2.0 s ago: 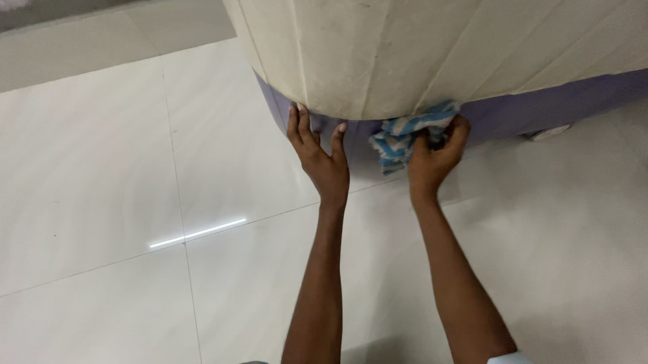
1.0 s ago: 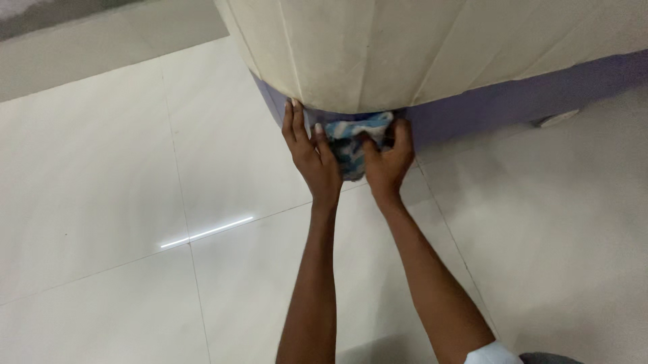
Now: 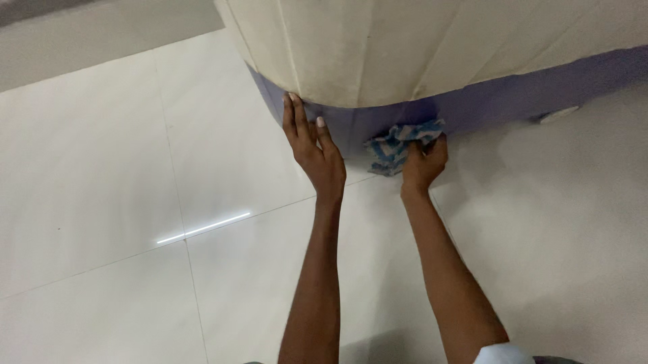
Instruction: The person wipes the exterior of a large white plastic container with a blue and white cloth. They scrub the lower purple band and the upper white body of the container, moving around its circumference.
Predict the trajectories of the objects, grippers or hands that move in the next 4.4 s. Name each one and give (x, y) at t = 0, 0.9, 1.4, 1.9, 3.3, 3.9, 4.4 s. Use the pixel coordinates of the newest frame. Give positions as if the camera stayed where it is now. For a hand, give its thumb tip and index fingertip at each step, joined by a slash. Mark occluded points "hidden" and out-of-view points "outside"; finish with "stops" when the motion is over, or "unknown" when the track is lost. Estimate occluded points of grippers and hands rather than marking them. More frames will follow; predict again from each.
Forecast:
blue and white striped cloth: (401, 143) (349, 149) (363, 163) (350, 157) (355, 163) (358, 164) (370, 164)
left hand: (315, 118)/(294, 91) (313, 118)/(297, 91) (314, 127)/(294, 105) (317, 153)/(302, 148) (321, 135)/(323, 135) (320, 128)/(309, 141) (333, 138)/(329, 145)
right hand: (410, 138)/(420, 128) (359, 153)/(363, 145) (376, 156)/(381, 144) (364, 152)/(371, 139) (373, 158)/(363, 149) (373, 160)/(365, 151) (384, 163)/(380, 153)

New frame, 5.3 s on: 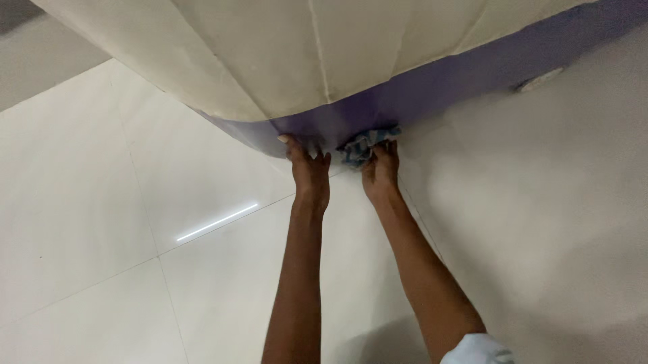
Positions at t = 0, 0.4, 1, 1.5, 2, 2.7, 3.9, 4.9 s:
blue and white striped cloth: (366, 145) (342, 119) (274, 129) (271, 147) (277, 141) (287, 169) (252, 157) (221, 136)
left hand: (281, 138)/(290, 137) (268, 150)/(280, 157) (179, 120)/(143, 100) (197, 138)/(173, 110) (214, 149)/(207, 123) (216, 153)/(209, 129) (141, 132)/(125, 96) (115, 113)/(112, 67)
right hand: (370, 147)/(378, 130) (324, 135)/(361, 103) (263, 143)/(245, 126) (265, 160)/(244, 144) (272, 157)/(254, 139) (282, 176)/(273, 163) (261, 157)/(268, 153) (216, 146)/(198, 118)

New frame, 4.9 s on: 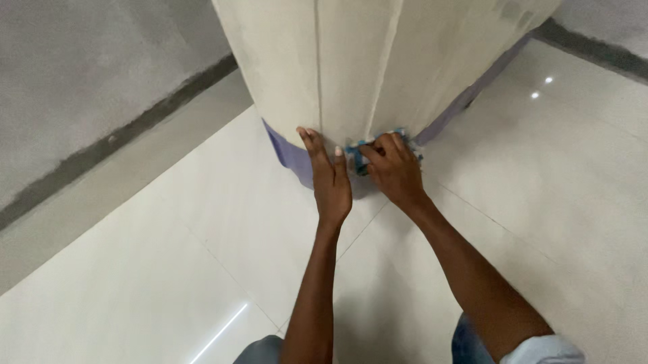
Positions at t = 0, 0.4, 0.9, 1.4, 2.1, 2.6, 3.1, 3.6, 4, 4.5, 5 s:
blue and white striped cloth: (379, 151) (383, 133) (385, 128) (370, 130) (377, 126) (385, 115) (384, 126) (386, 123) (372, 112) (374, 118) (357, 123)
left hand: (336, 149)/(307, 130) (355, 166)/(321, 131) (344, 186)/(322, 134) (318, 185)/(297, 141) (325, 171)/(310, 120) (328, 172)/(313, 116) (330, 175)/(312, 119) (332, 165)/(315, 115) (319, 171)/(314, 107) (309, 169)/(310, 104) (309, 170)/(314, 117)
right hand: (370, 161)/(362, 145) (387, 144)/(381, 127) (383, 139)/(376, 125) (352, 137)/(337, 129) (379, 139)/(364, 123) (390, 129)/(378, 109) (399, 125)/(405, 101) (403, 116)/(418, 91) (388, 103)/(405, 76) (378, 125)/(364, 107) (340, 121)/(323, 103)

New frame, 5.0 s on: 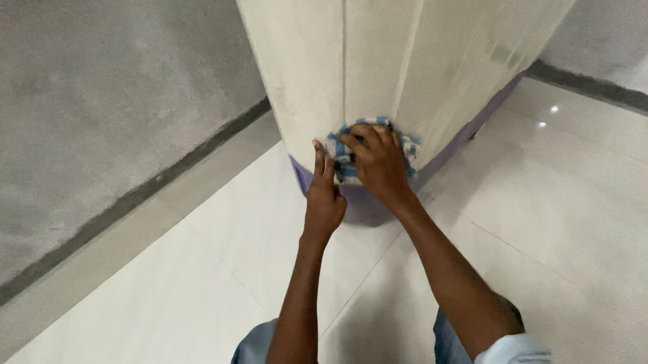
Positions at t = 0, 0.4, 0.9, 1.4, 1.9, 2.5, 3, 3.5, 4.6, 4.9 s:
blue and white striped cloth: (371, 150) (395, 114) (390, 127) (383, 133) (394, 70) (400, 56) (383, 65) (382, 55) (399, 52) (426, 32)
left hand: (331, 192)/(335, 146) (331, 193)/(336, 144) (333, 190)/(333, 139) (332, 164)/(319, 130) (345, 97)/(311, 37) (340, 100)/(312, 38) (328, 101)/(311, 37) (326, 102)/(307, 40) (331, 102)/(303, 34) (331, 102)/(304, 34)
right hand: (356, 149)/(342, 135) (396, 124)/(393, 100) (404, 130)/(399, 110) (391, 135)/(372, 121) (397, 75)/(380, 51) (376, 76)/(362, 39) (354, 89)/(344, 51) (355, 81)/(343, 40) (374, 81)/(358, 38) (397, 52)/outside

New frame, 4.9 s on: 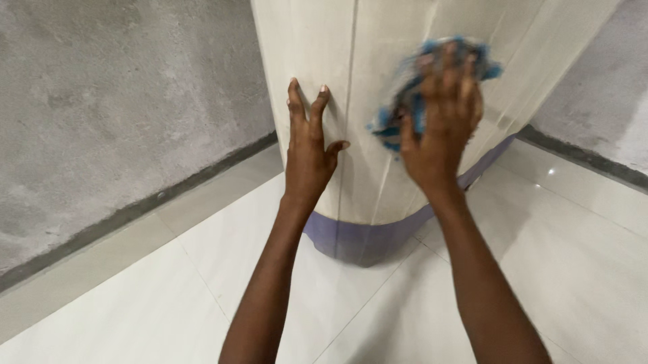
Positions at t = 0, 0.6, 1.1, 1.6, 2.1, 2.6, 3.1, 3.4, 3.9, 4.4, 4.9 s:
blue and white striped cloth: (430, 93) (411, 103) (406, 107) (428, 96) (446, 70) (448, 64) (463, 43) (440, 19) outside outside outside
left hand: (344, 143)/(328, 86) (340, 141)/(323, 84) (340, 121)/(328, 75) (358, 41)/outside (350, 61)/(334, 16) (351, 61)/(334, 14) (347, 60)/(328, 14) (348, 61)/(329, 15) (346, 62)/(327, 16) (344, 66)/(324, 21) (343, 66)/(324, 22)
right hand: (405, 106)/(425, 63) (381, 130)/(376, 85) (381, 132)/(376, 88) (408, 116)/(424, 70) (416, 77)/(447, 31) (410, 76)/(428, 30) (422, 55)/(441, 5) (396, 37)/outside outside outside outside

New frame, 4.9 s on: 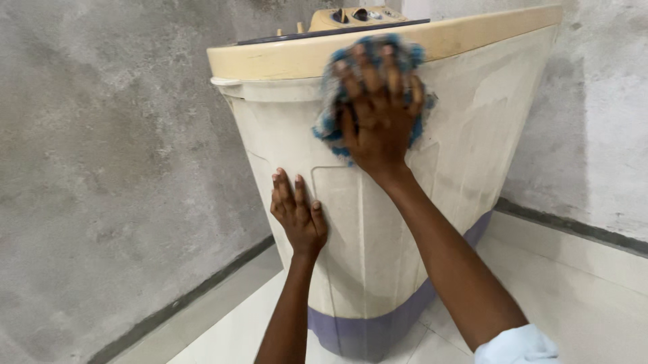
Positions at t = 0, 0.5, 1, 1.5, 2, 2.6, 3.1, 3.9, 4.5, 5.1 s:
blue and white striped cloth: (371, 95) (394, 79) (364, 83) (380, 88) (421, 82) (336, 87) (345, 91) (305, 104) (306, 126) (334, 123)
left hand: (313, 199)/(295, 175) (314, 107)/(287, 71) (308, 118)/(289, 80) (313, 117)/(287, 84) (306, 122)/(280, 88) (294, 121)/(271, 90) (245, 80)/(231, 50) (259, 109)/(245, 80) (262, 117)/(247, 83) (269, 128)/(262, 93)
right hand: (350, 98)/(349, 62) (378, 79)/(405, 40) (343, 93)/(336, 58) (360, 93)/(365, 55) (405, 87)/(427, 52) (304, 89)/(288, 52) (310, 92)/(291, 60) (287, 99)/(278, 62) (294, 132)/(291, 92) (317, 132)/(307, 92)

